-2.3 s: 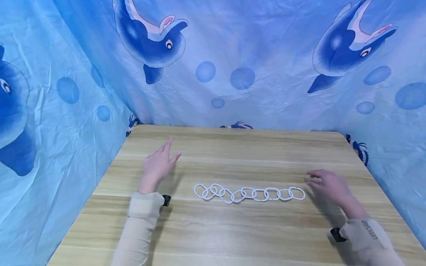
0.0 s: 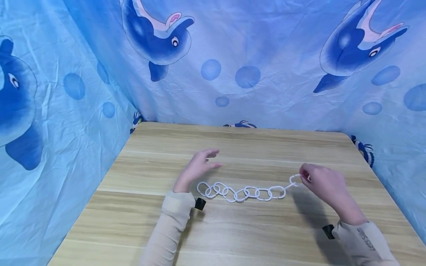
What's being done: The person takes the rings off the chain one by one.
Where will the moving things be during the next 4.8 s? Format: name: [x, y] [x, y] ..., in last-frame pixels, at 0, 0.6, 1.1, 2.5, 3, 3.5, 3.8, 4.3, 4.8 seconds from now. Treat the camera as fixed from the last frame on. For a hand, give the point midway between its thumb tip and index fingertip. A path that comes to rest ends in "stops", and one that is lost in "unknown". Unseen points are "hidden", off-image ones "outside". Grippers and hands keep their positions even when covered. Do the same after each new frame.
white plastic ring chain: [242, 194] [241, 194] [241, 195] [242, 195] [240, 195] [239, 194] [238, 193] [234, 192] [233, 192]
white plastic ring: [298, 180] [289, 177] [283, 175] [270, 171] [268, 170] [267, 170] [264, 171] [259, 172] [258, 173]
white plastic ring: [289, 186] [283, 183] [277, 183] [266, 177] [262, 179] [254, 177] [251, 178] [246, 176] [245, 176]
left hand: [217, 158] [240, 168] [257, 177] [272, 181] [265, 189] [256, 187] [252, 184] [243, 179] [242, 178]
right hand: [300, 177] [292, 173] [285, 171] [272, 168] [272, 165] [270, 168] [266, 167] [261, 168] [259, 169]

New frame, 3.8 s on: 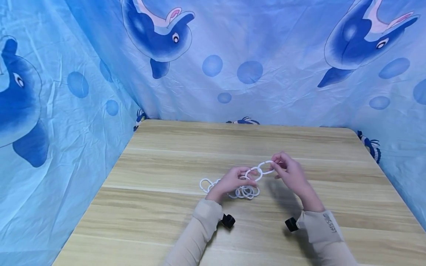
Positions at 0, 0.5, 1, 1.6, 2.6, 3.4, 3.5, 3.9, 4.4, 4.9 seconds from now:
white plastic ring: [266, 168] [261, 169] [260, 170] [260, 169] [258, 168] [260, 171] stops
left hand: [254, 181] [246, 176] [244, 175] [244, 175] [241, 173] [242, 173] stops
right hand: [269, 164] [263, 165] [262, 166] [261, 166] [261, 164] [260, 167] [259, 167] stops

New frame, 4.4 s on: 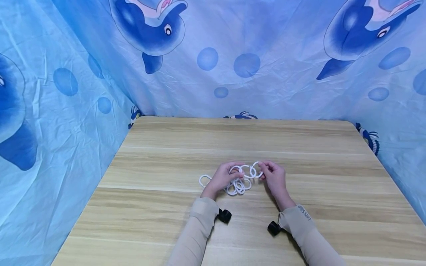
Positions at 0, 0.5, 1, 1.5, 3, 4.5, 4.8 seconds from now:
white plastic ring: [256, 169] [255, 170] [255, 170] [255, 170] [260, 167] [267, 158] [265, 158]
right hand: [256, 165] [255, 165] [255, 165] [254, 165] [260, 163] [268, 159] [266, 161]

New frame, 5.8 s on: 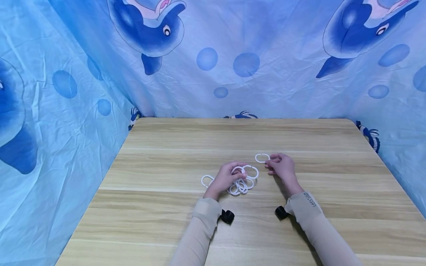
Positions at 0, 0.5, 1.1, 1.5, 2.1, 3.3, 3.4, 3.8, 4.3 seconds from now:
white plastic ring: [250, 172] [250, 171] [248, 168] [247, 166] [247, 165] [248, 163] [249, 162] [252, 160] [252, 160]
left hand: [244, 172] [244, 170] [242, 167] [241, 166] [240, 166] [241, 165] [242, 165] [242, 164] [239, 162]
right hand: [266, 160] [265, 158] [259, 159] [257, 161] [252, 165] [251, 164] [252, 163] [256, 161] [256, 161]

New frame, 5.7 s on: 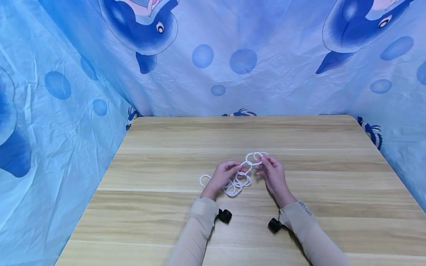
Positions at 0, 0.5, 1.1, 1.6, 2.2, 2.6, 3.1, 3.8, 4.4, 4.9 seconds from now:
white plastic ring: [254, 159] [254, 158] [253, 160] [250, 163] stops
right hand: [258, 158] [258, 157] [255, 159] [253, 161] stops

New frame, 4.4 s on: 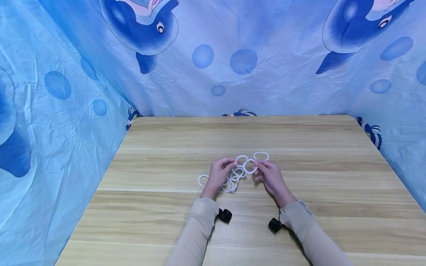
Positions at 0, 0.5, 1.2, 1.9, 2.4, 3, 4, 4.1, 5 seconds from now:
white plastic ring: [250, 166] [251, 166] [252, 167] [252, 166] [254, 164] [256, 162] [269, 155] [272, 154] [278, 153]
right hand: [251, 163] [251, 163] [251, 163] [253, 162] [256, 160] [258, 159] [272, 153] [275, 153] [281, 151]

